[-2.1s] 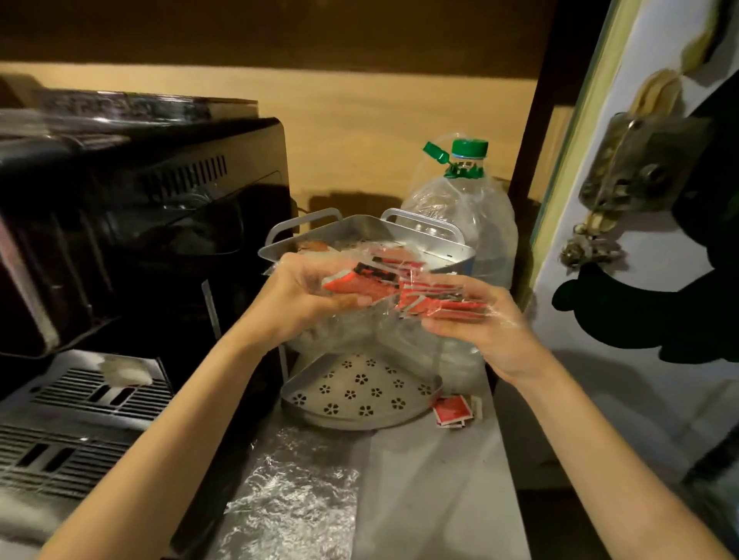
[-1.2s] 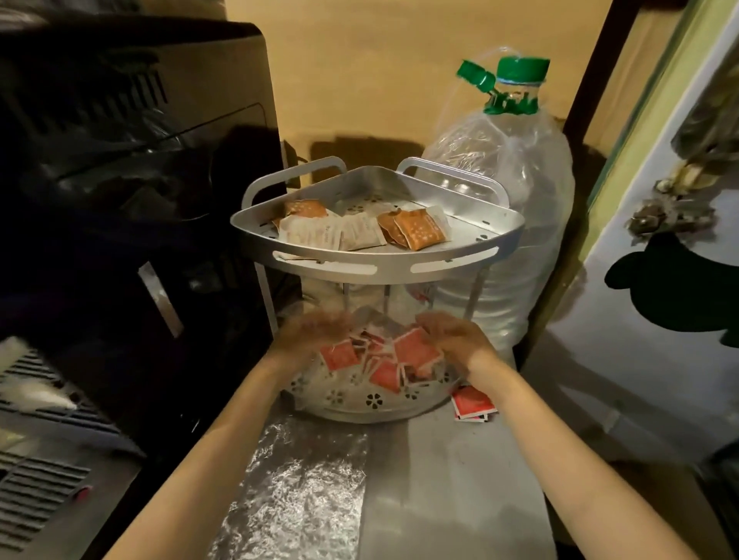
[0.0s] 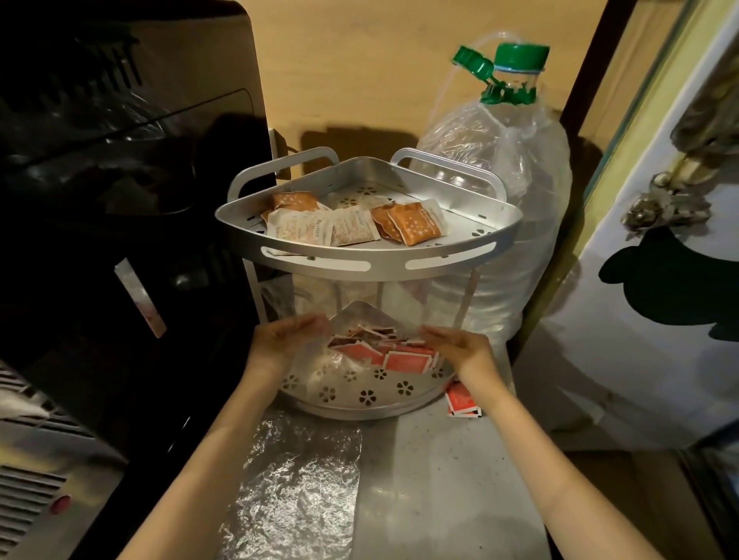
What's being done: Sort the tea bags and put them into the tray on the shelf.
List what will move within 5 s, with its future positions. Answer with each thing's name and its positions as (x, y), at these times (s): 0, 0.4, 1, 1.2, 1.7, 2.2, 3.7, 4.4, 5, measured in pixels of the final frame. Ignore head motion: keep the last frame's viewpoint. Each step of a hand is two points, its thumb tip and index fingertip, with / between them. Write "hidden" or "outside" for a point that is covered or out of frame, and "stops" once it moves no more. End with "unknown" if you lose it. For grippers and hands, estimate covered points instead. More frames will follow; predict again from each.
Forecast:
clear plastic bag: (367, 333) (365, 329) (353, 327) (359, 331) (372, 319) (381, 317) (457, 504) (423, 537) (388, 508)
bunch of red tea bags: (381, 350) (377, 352) (372, 372) (373, 371) (371, 362) stops
left hand: (328, 320)/(328, 319) (314, 301)/(315, 298) (315, 353)/(317, 350) (317, 350)/(319, 343) (311, 317)/(314, 317) (298, 323)/(294, 305) (360, 481)/(360, 421) (405, 462)/(401, 420) (345, 527)/(348, 479)
right hand: (424, 341)/(420, 328) (425, 328)/(415, 316) (421, 319)/(417, 300) (420, 366)/(419, 332) (432, 325)/(428, 324) (463, 335)/(452, 309) (589, 501)/(571, 473) (485, 496)/(470, 453) (454, 487)/(449, 468)

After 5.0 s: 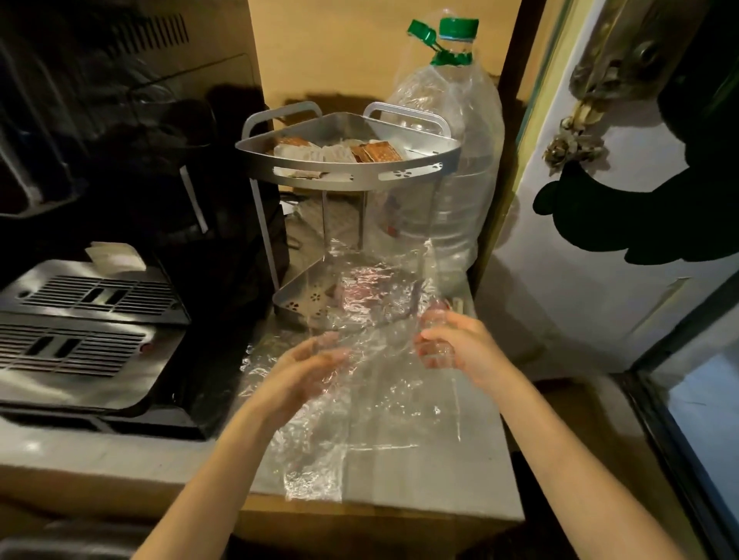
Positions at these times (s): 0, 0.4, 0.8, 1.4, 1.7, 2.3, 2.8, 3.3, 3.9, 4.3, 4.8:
clear plastic bag: (375, 352) (326, 383) (303, 391) (296, 394) (296, 397) (299, 395) (310, 355) stops
left hand: (346, 360)/(345, 342) (292, 386)/(281, 358) (273, 383)/(292, 344) (326, 366)/(315, 334) (321, 363)/(314, 336) (323, 360)/(314, 339) (377, 308)/(373, 317) (450, 335)/(445, 306) (434, 330)/(439, 308) (441, 321)/(437, 321) (423, 290)/(423, 298)
right hand: (421, 335)/(416, 321) (377, 372)/(375, 372) (347, 383)/(344, 381) (344, 390)/(341, 349) (314, 381)/(332, 371) (315, 370)/(323, 352) (398, 314)/(391, 302) (446, 321)/(448, 293) (446, 322)/(443, 316) (449, 314)/(442, 304) (432, 317)/(437, 324)

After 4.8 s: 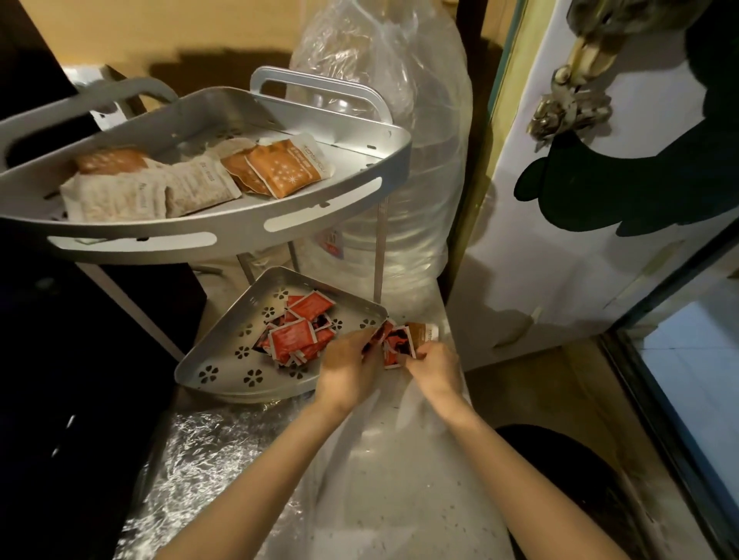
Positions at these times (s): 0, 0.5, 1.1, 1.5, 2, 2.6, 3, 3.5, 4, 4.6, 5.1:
clear plastic bag: (219, 479) (219, 479) (219, 479) (219, 479) (219, 479) (219, 479) (219, 479) (219, 479) (219, 479) (219, 479) (228, 559)
crinkled clear plastic bag: (214, 485) (214, 485) (214, 485) (214, 485) (214, 485) (214, 485) (214, 485) (214, 485) (214, 485) (214, 485) outside
small stack of red tea bags: (390, 344) (342, 312) (307, 340) (302, 347) stops
orange and white tea bags: (424, 334) (424, 334) (424, 334) (423, 335) (423, 336) (428, 346) (429, 339) (308, 136) (244, 159) (247, 171) (247, 171)
left hand: (381, 335)/(384, 342) (323, 320)/(329, 298) (278, 358)/(295, 339) (360, 344)/(366, 326) (424, 348)/(423, 322) (420, 352)/(417, 323) (439, 358)/(427, 317) (321, 178)/(287, 45) (224, 167)/(226, 107) (109, 245)/(91, 183) (187, 514)/(146, 470)
right hand: (399, 355)/(406, 364) (367, 314)/(376, 307) (326, 348)/(332, 356) (395, 329)/(389, 310) (428, 343)/(430, 316) (424, 356)/(423, 336) (434, 330)/(419, 319) (324, 123)/(289, 77) (254, 153)/(248, 138) (225, 243)/(213, 182) (268, 515)/(301, 451)

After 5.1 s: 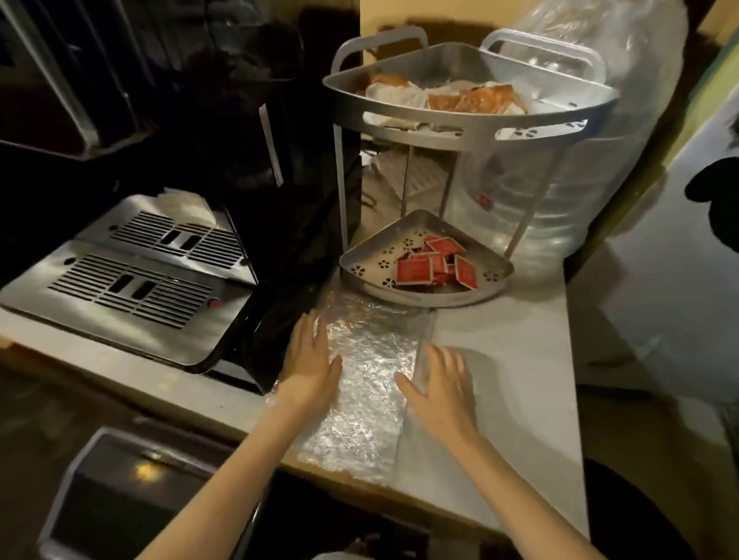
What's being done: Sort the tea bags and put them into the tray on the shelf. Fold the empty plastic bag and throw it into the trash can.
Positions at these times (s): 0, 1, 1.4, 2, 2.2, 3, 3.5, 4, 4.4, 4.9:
clear plastic bag: (360, 387) (407, 371) (430, 374) (466, 410) (453, 430) (457, 359) (450, 409) (332, 451) (147, 525) (86, 559)
crinkled clear plastic bag: (358, 398) (395, 376) (418, 372) (452, 419) (440, 431) (454, 362) (447, 411) (332, 450) (149, 524) (89, 559)
left hand: (338, 349)/(319, 310) (365, 352)/(334, 333) (387, 353)/(395, 337) (384, 331)/(416, 358) (421, 356)/(434, 366) (431, 352)/(441, 328) (404, 377)/(421, 385) (290, 434)/(293, 451) (51, 559)/(93, 514) outside/(92, 536)
right hand: (396, 368)/(423, 342) (439, 368)/(432, 353) (483, 360)/(479, 350) (524, 351)/(527, 357) (500, 380)/(479, 363) (480, 367)/(474, 351) (496, 347)/(480, 375) (347, 448)/(351, 410) (165, 506)/(172, 474) outside/(90, 556)

